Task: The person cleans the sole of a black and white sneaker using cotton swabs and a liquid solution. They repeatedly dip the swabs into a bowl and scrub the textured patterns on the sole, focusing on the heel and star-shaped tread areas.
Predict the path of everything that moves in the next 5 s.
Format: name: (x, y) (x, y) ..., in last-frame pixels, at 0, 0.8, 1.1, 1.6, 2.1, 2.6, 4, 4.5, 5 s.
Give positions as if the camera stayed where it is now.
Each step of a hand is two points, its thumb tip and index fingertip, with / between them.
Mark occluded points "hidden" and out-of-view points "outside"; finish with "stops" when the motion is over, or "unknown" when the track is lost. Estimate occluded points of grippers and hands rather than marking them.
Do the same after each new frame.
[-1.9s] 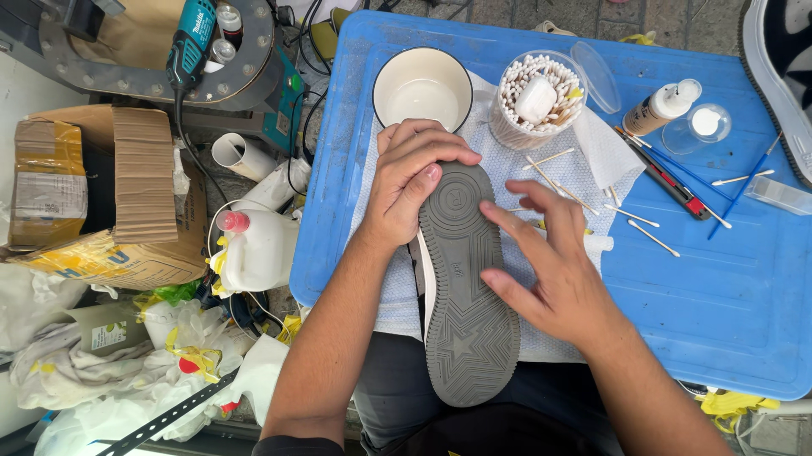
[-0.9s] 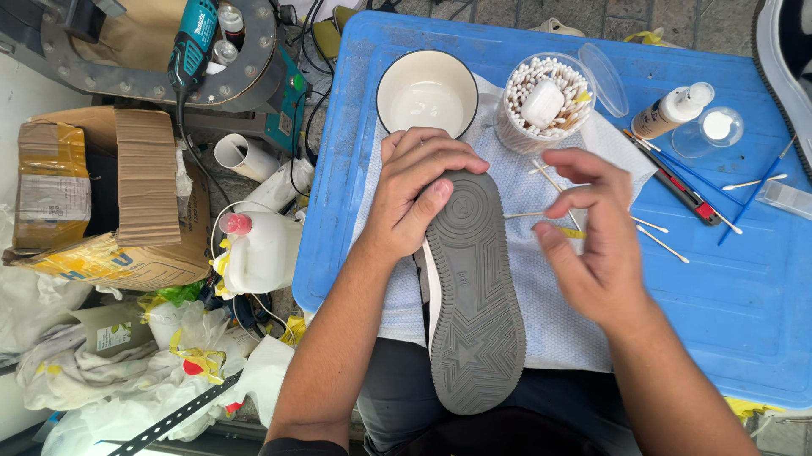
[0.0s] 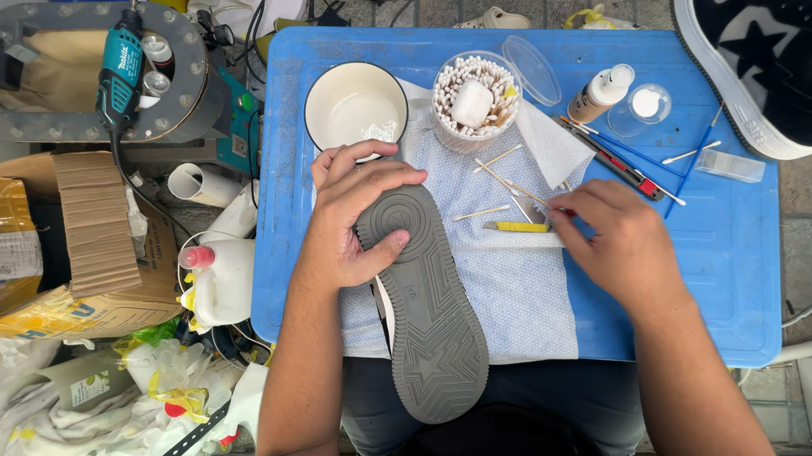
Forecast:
black and white sneaker with gray sole: (425, 301) (422, 303) (420, 304) (416, 305) stops
cotton swab: (532, 195) (546, 216) (458, 237) (446, 232) (443, 232) (442, 228) (422, 253) (416, 249) (485, 218)
left hand: (408, 245)/(417, 181) (404, 243)/(413, 180) (404, 243)/(413, 180) (403, 242)/(411, 179) (402, 240)/(410, 178) (402, 239)/(410, 175) (380, 229)/(410, 173) (379, 234)/(412, 174) (381, 273)/(407, 173)
right hand: (554, 215)/(556, 207) (538, 220)/(539, 201) (472, 239)/(464, 226) (448, 243)/(442, 228) (441, 242)/(441, 222) (440, 238)/(436, 225) (422, 265)/(413, 253) (419, 258)/(408, 247) (485, 214)/(487, 222)

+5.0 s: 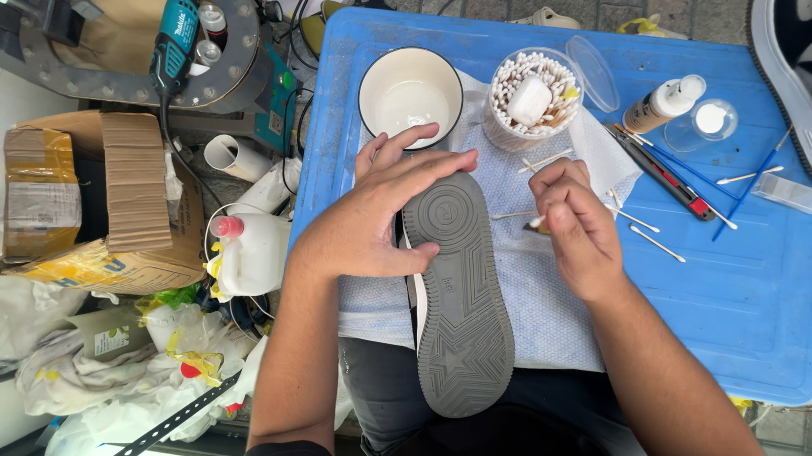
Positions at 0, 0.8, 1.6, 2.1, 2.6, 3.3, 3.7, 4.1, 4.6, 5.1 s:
cotton swab: (543, 218) (528, 224) (526, 222) (523, 213) (514, 223) (547, 261) (550, 271) (545, 256) (542, 261) (545, 272)
left hand: (429, 260)/(474, 162) (438, 260)/(452, 234) (465, 312)/(444, 258) (481, 354)/(469, 301) (451, 266)/(464, 226) (452, 216)/(468, 179) (422, 198)/(445, 159) (423, 200)/(445, 159) (428, 200)/(449, 161) (430, 204)/(449, 161)
right hand: (545, 214)/(543, 222) (472, 276)/(521, 236) (469, 277)/(517, 238) (469, 268)/(518, 235) (470, 274)/(517, 248) (498, 293)/(538, 288) (498, 310)/(546, 298) (489, 298)/(536, 285) (490, 302)/(532, 290) (497, 311)/(537, 301)

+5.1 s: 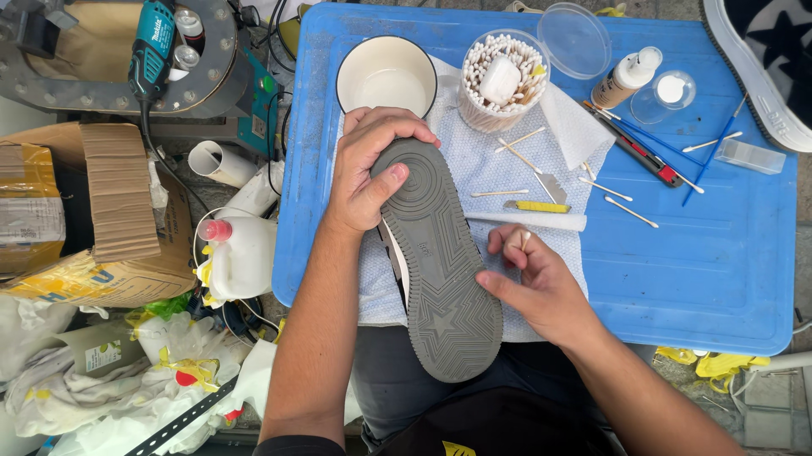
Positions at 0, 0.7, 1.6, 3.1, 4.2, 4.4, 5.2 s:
cotton swab: (524, 241) (521, 230) (542, 243) (558, 311) (514, 308) (529, 302) (595, 273)
left hand: (410, 174)/(425, 138) (410, 176)/(426, 140) (403, 171)/(424, 140) (404, 168)/(422, 136) (405, 165)/(423, 132) (406, 166)/(423, 132) (383, 162)/(409, 131)
right hand: (482, 282)/(519, 269) (487, 272)/(516, 259) (500, 283)/(533, 272) (509, 293)/(550, 313) (492, 295)/(512, 303) (504, 296)/(528, 295) (601, 262)/(600, 229)

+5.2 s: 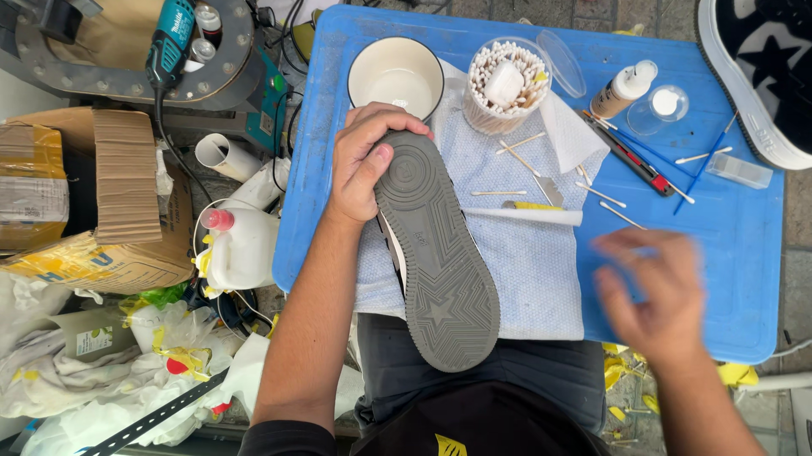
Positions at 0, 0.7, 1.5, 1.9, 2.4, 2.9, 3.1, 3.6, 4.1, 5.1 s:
cotton swab: (589, 279) (645, 259) stops
left hand: (392, 157)/(418, 130) (399, 154)/(424, 130) (399, 154)/(422, 127) (400, 151)/(426, 126) (402, 151)/(426, 128) (401, 151)/(426, 130) (401, 152)/(426, 130) (400, 152)/(427, 132) (401, 145)/(428, 127) (379, 145)/(421, 121)
right hand: (597, 269)/(597, 236) (503, 328)/(500, 292) (458, 307)/(458, 263) (450, 323)/(454, 280) (459, 291)/(472, 263) (463, 306)/(459, 253) (444, 343)/(433, 288) (463, 282)/(459, 254) (457, 249)/(448, 209) (412, 236)/(403, 191)

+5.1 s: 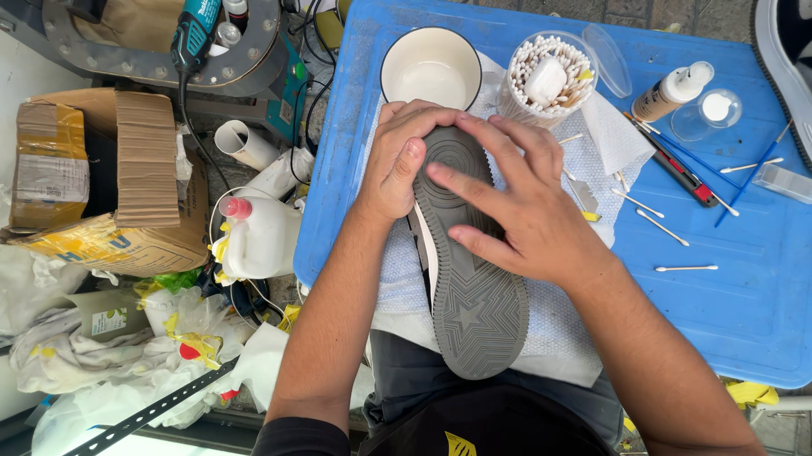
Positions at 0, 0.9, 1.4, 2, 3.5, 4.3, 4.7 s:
left hand: (420, 141)/(459, 116) (436, 143)/(469, 131) (437, 139)/(469, 129) (437, 142)/(470, 128) (447, 139)/(471, 124) stops
right hand: (447, 237)/(439, 189) (465, 300)/(447, 270) (465, 302)/(452, 270) (455, 307)/(443, 269) (459, 315)/(447, 260) (496, 361)/(511, 329) (486, 371)/(473, 323)

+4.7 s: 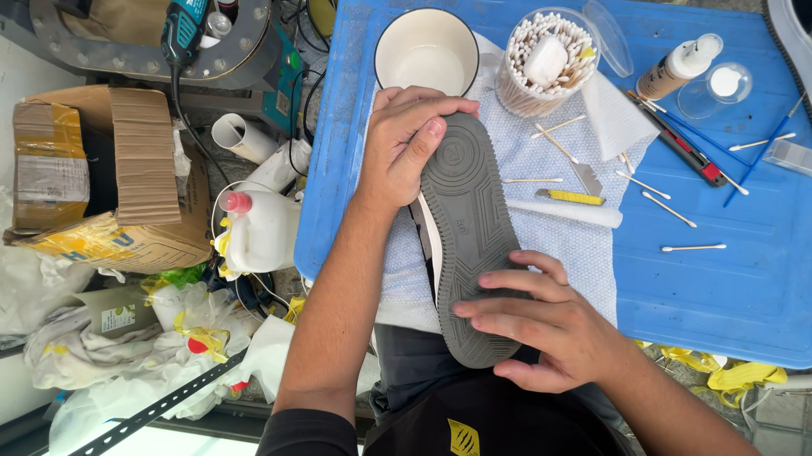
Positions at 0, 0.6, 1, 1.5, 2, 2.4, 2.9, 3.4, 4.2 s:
right hand: (487, 361)/(473, 313) (478, 347)/(500, 328) (476, 345)/(491, 323) (468, 313)/(453, 275) (468, 327)/(456, 281) (464, 341)/(453, 291) (465, 339)/(454, 298) (478, 366)/(466, 325) (483, 355)/(473, 317)

